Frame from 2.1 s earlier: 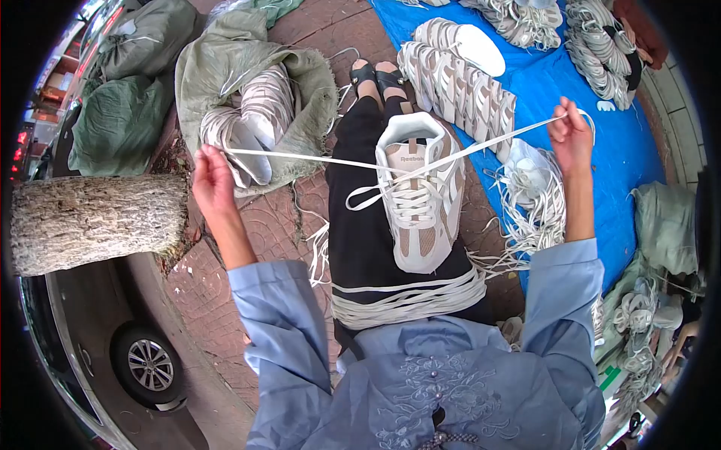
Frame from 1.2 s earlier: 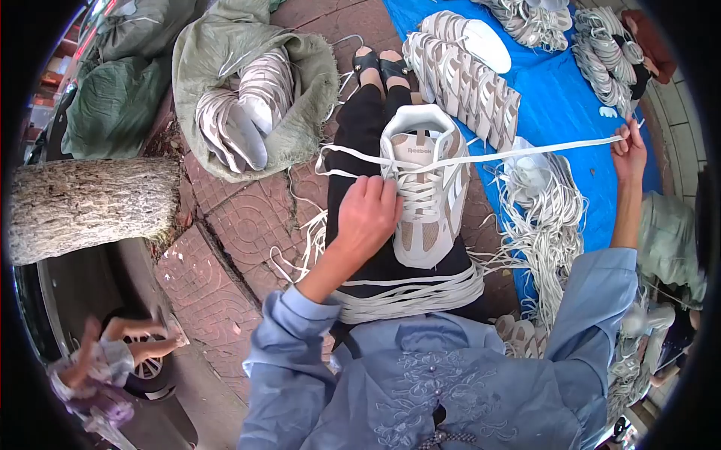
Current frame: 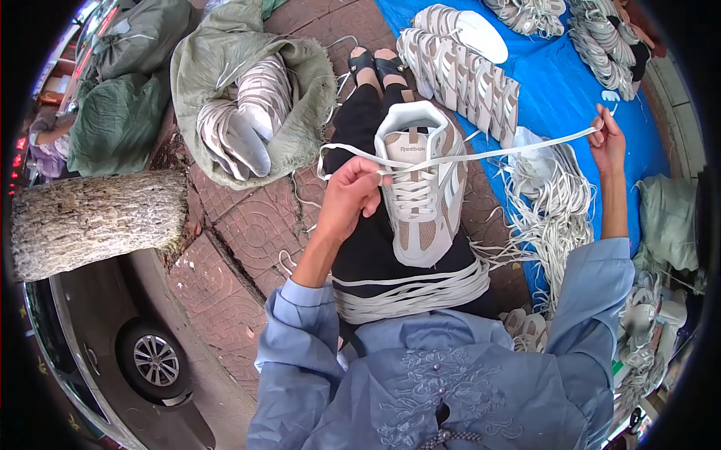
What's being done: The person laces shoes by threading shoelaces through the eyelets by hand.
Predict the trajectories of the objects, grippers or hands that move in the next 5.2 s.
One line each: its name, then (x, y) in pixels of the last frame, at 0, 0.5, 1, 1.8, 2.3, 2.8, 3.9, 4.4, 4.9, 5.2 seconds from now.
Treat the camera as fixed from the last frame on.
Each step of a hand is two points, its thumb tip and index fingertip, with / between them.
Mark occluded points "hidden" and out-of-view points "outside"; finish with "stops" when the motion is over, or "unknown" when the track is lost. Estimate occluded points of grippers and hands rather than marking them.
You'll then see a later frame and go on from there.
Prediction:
white flat shoelace: (410, 170) (411, 170) (409, 170) (410, 170) (410, 171) (409, 168) (413, 166) (411, 172) (397, 186) (399, 192)
left hand: (379, 176)/(383, 175) (377, 178)/(376, 170) (370, 178)/(379, 170) (344, 167)/(346, 151) (360, 164)/(359, 155) (331, 162)/(334, 152) (144, 165)/(149, 158) (246, 120)/(257, 116) (375, 169)/(377, 165) (383, 178)/(387, 158)
right hand: (607, 110)/(595, 103) (610, 114)/(599, 108) (625, 119)/(615, 110) (625, 116)/(615, 108) (623, 111)/(612, 103) (629, 91)/(621, 86) (645, 103)/(644, 93) (544, 95)/(539, 95) (404, 181)/(407, 173) (401, 189)/(407, 182)

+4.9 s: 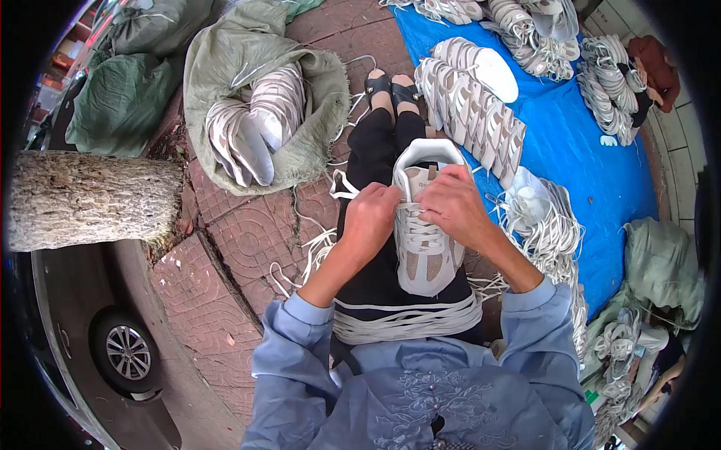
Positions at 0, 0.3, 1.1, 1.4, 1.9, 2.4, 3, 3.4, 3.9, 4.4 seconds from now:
beige and white sneaker upper: (428, 223) (427, 222) (420, 225) (421, 226) (424, 233) (430, 230) (431, 231) (429, 227) (433, 237) (432, 228)
white flat shoelace: (415, 219) (417, 226) (416, 225) (420, 223) (416, 230) (430, 231) (427, 233) (426, 228) (430, 246) (424, 218)
left hand: (394, 200)/(397, 196) (402, 210)/(409, 192) (395, 207)/(389, 209) (399, 208)/(396, 206) (393, 192)/(390, 199) (426, 205)/(430, 204) (445, 202)/(445, 205) (426, 216)/(422, 218) (435, 217)/(442, 217) (264, 149)/(265, 136)
right hand: (423, 216)/(427, 209) (419, 223)/(426, 218) (443, 224)/(441, 218) (446, 227)/(443, 223) (426, 216)/(426, 212) (451, 220)/(454, 218) (452, 216)/(457, 215) (451, 219)/(456, 216) (410, 232)/(410, 220) (577, 172)/(567, 166)

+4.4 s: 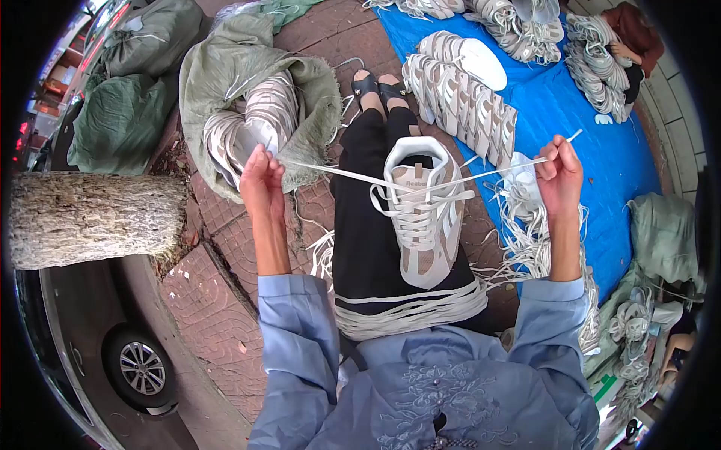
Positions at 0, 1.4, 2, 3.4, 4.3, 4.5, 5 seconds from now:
white flat shoelace: (413, 202) (403, 222) (417, 217) (419, 215) (424, 219) stops
left hand: (257, 152)/(258, 141) (382, 198)/(385, 191) (383, 200)/(381, 195) (403, 177)/(401, 178) (422, 190)/(426, 191) (427, 188)/(432, 189) (435, 192)/(437, 198)
right hand: (565, 143)/(553, 138) (409, 223)/(409, 213) (538, 203)/(530, 197) (445, 215)/(443, 211) (445, 196)/(450, 198) (440, 196)/(444, 196) (444, 201)/(449, 193)

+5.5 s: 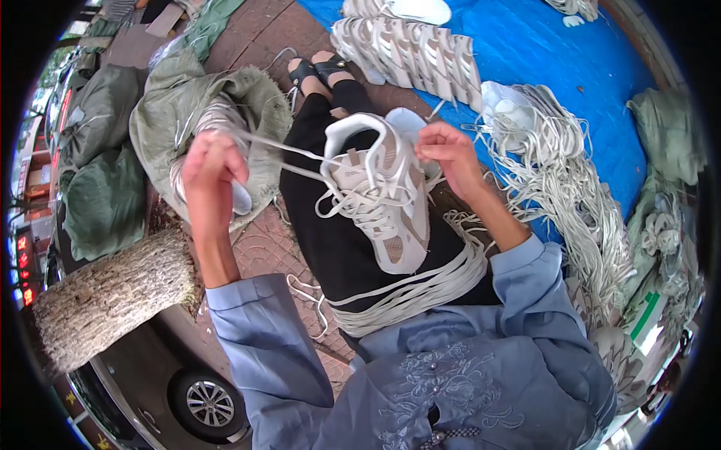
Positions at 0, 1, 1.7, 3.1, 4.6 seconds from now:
beige and white sneaker upper: (381, 197) (328, 159) (371, 249) (389, 232) (379, 178)
white flat shoelace: (365, 200) (304, 170) hidden hidden hidden
beige and white sneaker upper: (408, 126) (408, 154) (456, 250) (393, 207) (366, 171)
left hand: (220, 141)/(230, 142) (294, 110)/(298, 121) (394, 171)/(383, 161) (329, 178)/(325, 152) (330, 104)/(339, 102)
right hand: (425, 150)/(420, 135) (418, 184)/(417, 176) (405, 251)/(393, 219) (341, 157)/(339, 139) (487, 8)/outside

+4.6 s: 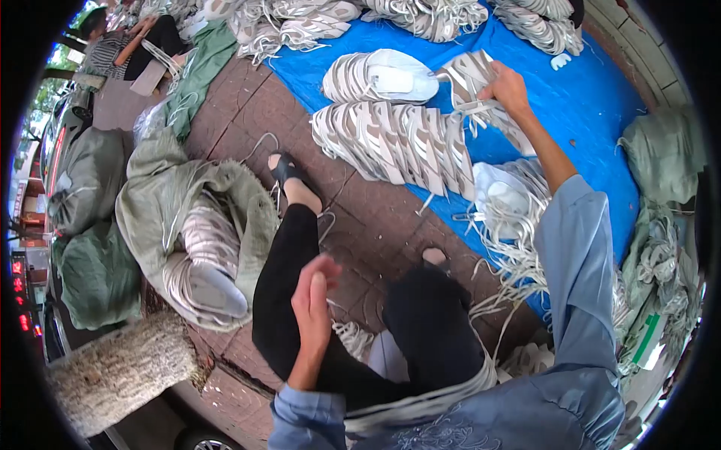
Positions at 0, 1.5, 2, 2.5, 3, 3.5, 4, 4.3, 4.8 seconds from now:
beige and white sneaker upper: (473, 83) (621, 215) (617, 259) outside (378, 370) (375, 373) (364, 369) stops
beige and white sneaker upper: (514, 130) (561, 212) (518, 232) (411, 271) (330, 228) (334, 223) stops
white flat shoelace: hidden hidden hidden hidden hidden hidden (438, 428) (432, 386) (392, 417)
left hand: (316, 274)/(325, 257) (353, 276)/(360, 273) unknown
right hand: (483, 91)/(487, 69) (641, 213)/(639, 201) unknown

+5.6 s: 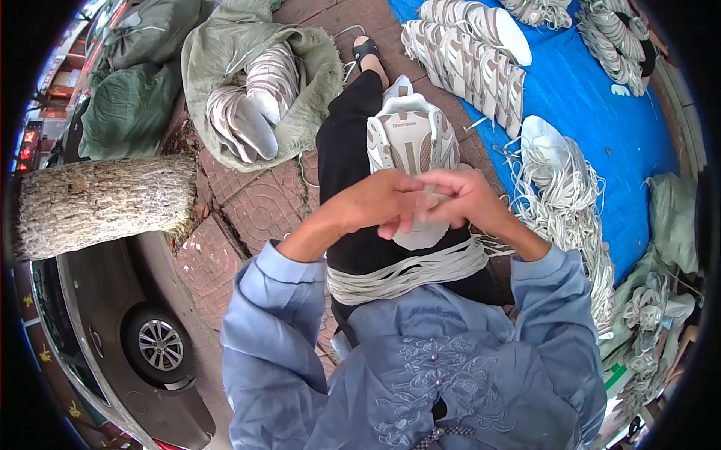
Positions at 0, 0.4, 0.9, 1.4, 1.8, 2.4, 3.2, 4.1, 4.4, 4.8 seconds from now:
white flat shoelace: (428, 197) (428, 206) (412, 190) (425, 186) (424, 186) (425, 184) (419, 178) (422, 185) stops
left hand: (429, 199)/(422, 222) (405, 188)/(419, 206) (411, 185)/(433, 189) (428, 246)/(430, 216) (428, 243)/(430, 214) (432, 241)/(436, 217) (410, 191)/(407, 185) (413, 184)/(407, 183) stops
right hand: (438, 217)/(424, 189) (434, 209)/(430, 196) (424, 213)/(422, 206) (436, 185)/(438, 184) (433, 184)/(435, 183) (433, 181)/(435, 181) (423, 176)/(421, 174) (433, 178)/(432, 171) (434, 177)/(428, 165) (432, 188)/(428, 164)

